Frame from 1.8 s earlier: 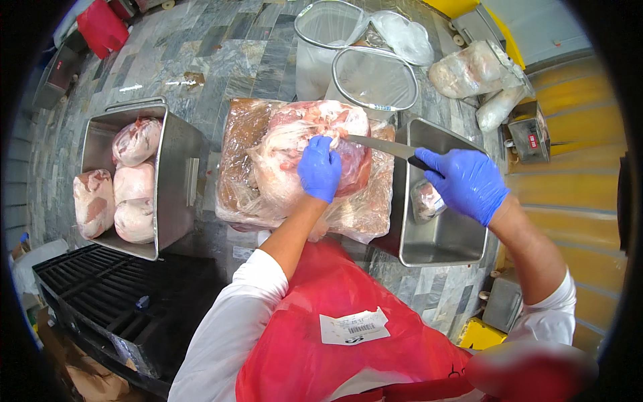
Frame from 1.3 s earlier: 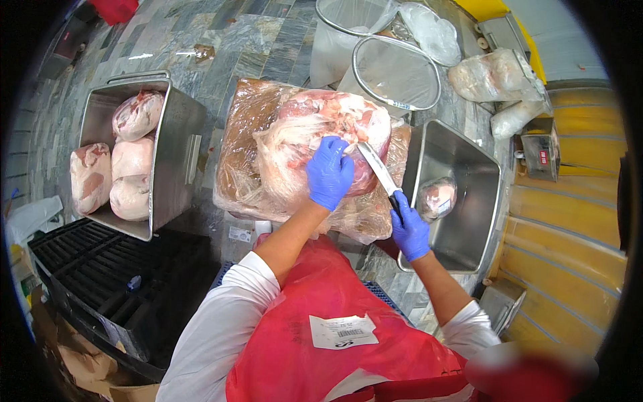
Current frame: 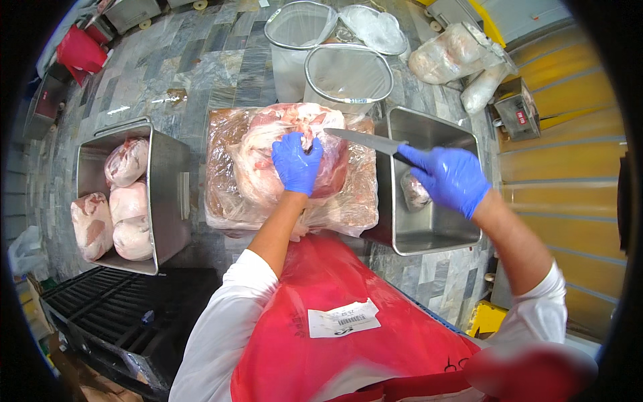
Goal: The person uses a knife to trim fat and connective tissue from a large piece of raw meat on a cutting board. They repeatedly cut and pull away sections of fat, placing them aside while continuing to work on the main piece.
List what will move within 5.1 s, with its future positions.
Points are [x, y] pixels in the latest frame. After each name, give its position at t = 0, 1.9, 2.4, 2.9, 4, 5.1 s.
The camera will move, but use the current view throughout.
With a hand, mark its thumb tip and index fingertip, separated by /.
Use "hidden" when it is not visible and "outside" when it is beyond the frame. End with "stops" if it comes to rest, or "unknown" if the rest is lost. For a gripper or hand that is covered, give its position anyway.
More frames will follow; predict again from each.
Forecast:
large knife with black handle: [378, 144] [371, 202] [376, 193] [381, 193] [362, 192] [376, 179]
left hand: [311, 140]/[304, 140] [323, 149]/[309, 132] [313, 165]/[322, 155] [302, 178]/[315, 172] [305, 180]/[317, 177] [293, 183]/[307, 182]
right hand: [414, 170]/[404, 151] [388, 242]/[393, 219] [391, 236]/[395, 215] [414, 226]/[408, 202] [387, 218]/[383, 196] [407, 201]/[398, 181]

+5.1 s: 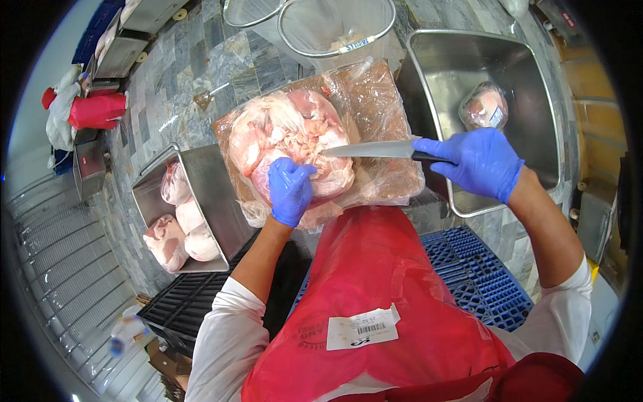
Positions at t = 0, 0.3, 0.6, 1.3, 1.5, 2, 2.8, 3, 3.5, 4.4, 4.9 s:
large knife with black handle: [390, 150] [364, 173] [346, 170] [340, 162] [336, 163] [343, 183] [339, 156] [328, 147] [394, 201] [379, 183] [355, 180]
left hand: [302, 174]/[314, 170] [302, 175]/[312, 170] [299, 170]/[306, 166] [318, 178]/[300, 159] [324, 171]/[304, 156] [325, 168]/[290, 153] [302, 160]/[283, 154] [298, 156]/[277, 154] [323, 173]/[304, 168] [297, 172]/[288, 171] [300, 168]/[292, 166]
right hand: [437, 170]/[420, 145] [397, 205]/[392, 181] [378, 202]/[377, 182] [371, 200]/[375, 192] [363, 192]/[374, 184] [351, 196]/[361, 191] [369, 173]/[372, 167] [358, 162]/[365, 152] [433, 235]/[440, 219] [415, 216]/[416, 188] [376, 213]/[385, 192]

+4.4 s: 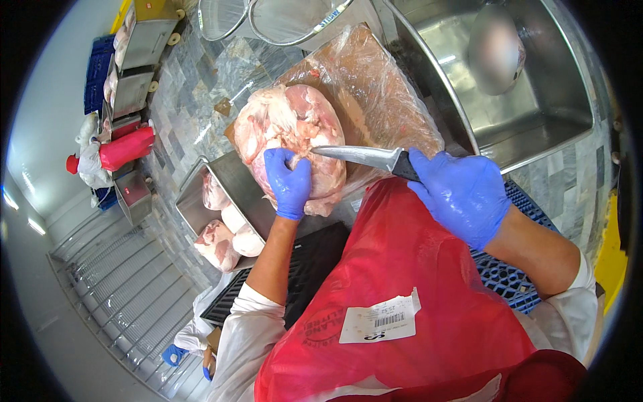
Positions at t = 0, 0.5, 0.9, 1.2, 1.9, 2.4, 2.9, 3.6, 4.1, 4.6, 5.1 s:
large knife with black handle: [374, 158] [362, 156] [360, 138] [386, 169] [379, 180] [365, 172] [366, 180] [355, 155] [391, 180] [360, 154] [372, 158]
left hand: [302, 161]/[292, 163] [305, 157]/[296, 156] [309, 159]/[297, 159] [310, 161]/[303, 164] [310, 177]/[298, 170] [308, 170]/[298, 172] [307, 167]/[298, 168] [304, 170]/[295, 167] [315, 177]/[304, 172] [320, 178]/[307, 173] [327, 174]/[314, 171]
right hand: [422, 188]/[418, 155] [393, 186]/[398, 163] [392, 167]/[396, 148] [430, 204]/[435, 179] [414, 212]/[419, 189] [392, 197]/[399, 179] [388, 219]/[392, 213] [374, 197]/[385, 188] [432, 223]/[439, 193] [411, 174]/[423, 153] [410, 184]/[423, 177]

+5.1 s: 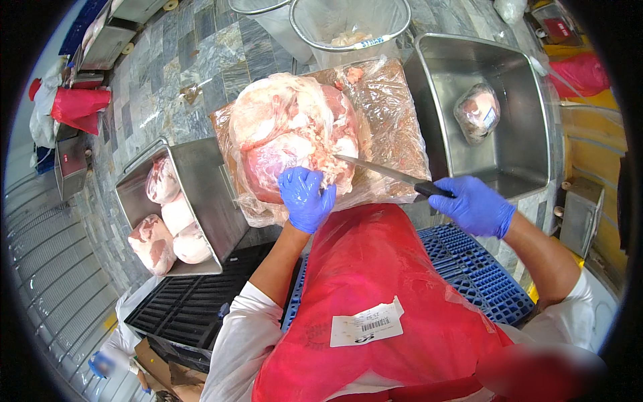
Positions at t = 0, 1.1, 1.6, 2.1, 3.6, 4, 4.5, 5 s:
large knife with black handle: [396, 175] [397, 183] [392, 189] [401, 191] [398, 151] [387, 186] [364, 183] [402, 168]
large piece of raw meat: [295, 138] [290, 133] [290, 131] [292, 134] [291, 133] [289, 132] [281, 129] [290, 128]
left hand: [328, 183]/[321, 177] [317, 157]/[294, 159] [297, 148]/[256, 138] [298, 154]/[238, 139] [291, 159]/[239, 135] [286, 157]/[241, 137] [276, 152]/[234, 138] [286, 151]/[240, 134]
right hand: [433, 203]/[435, 200] [430, 212]/[437, 201] [422, 224]/[425, 203] [434, 230]/[429, 202] [439, 157]/[430, 155] [416, 227]/[412, 201] [388, 223]/[386, 201] [449, 191]/[422, 173]

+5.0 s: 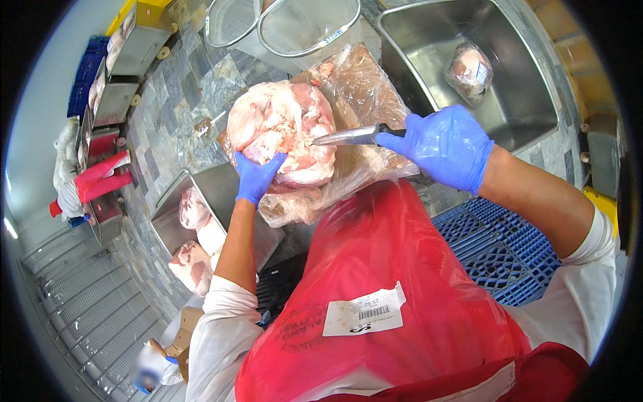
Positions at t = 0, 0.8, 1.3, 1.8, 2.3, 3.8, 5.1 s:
large knife with black handle: [360, 136] [352, 162] [358, 148] [362, 166] [366, 163] [366, 123] [369, 144]
left hand: [281, 154]/[241, 150] [273, 157]/[237, 149] [278, 153]/[240, 144] [289, 151]/[240, 151] [279, 148]/[242, 147] [284, 149]/[243, 149] [310, 162]/[280, 155]
right hand: [416, 145]/[381, 134] [381, 192]/[372, 173] [397, 147]/[392, 143] [396, 200]/[389, 174] [396, 191]/[387, 169] [389, 161]/[393, 143] [308, 133]/[307, 135]

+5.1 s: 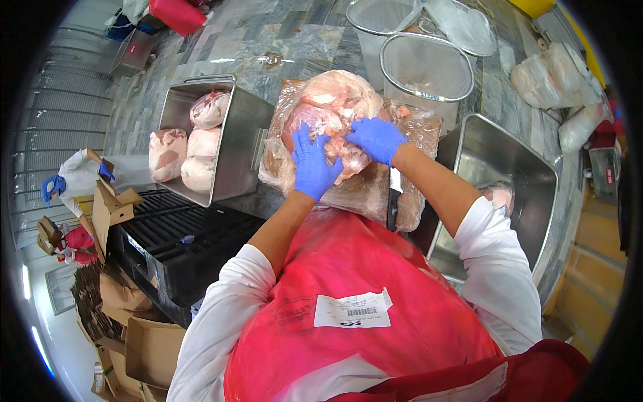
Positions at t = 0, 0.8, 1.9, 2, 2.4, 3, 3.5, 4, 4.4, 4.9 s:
left hand: [340, 160]/[326, 135] [342, 147]/[305, 120] [346, 147]/[307, 116] [343, 147]/[305, 118] [345, 141]/[305, 115] [334, 148]/[296, 114] stops
right hand: [359, 141]/[356, 141] [341, 148]/[341, 140] [347, 139]/[352, 137] [347, 148]/[352, 145] [347, 145]/[353, 143] [347, 149]/[349, 148] [352, 155]/[358, 155] [344, 144]/[346, 144] [345, 137]/[346, 135] [389, 151]/[397, 150]

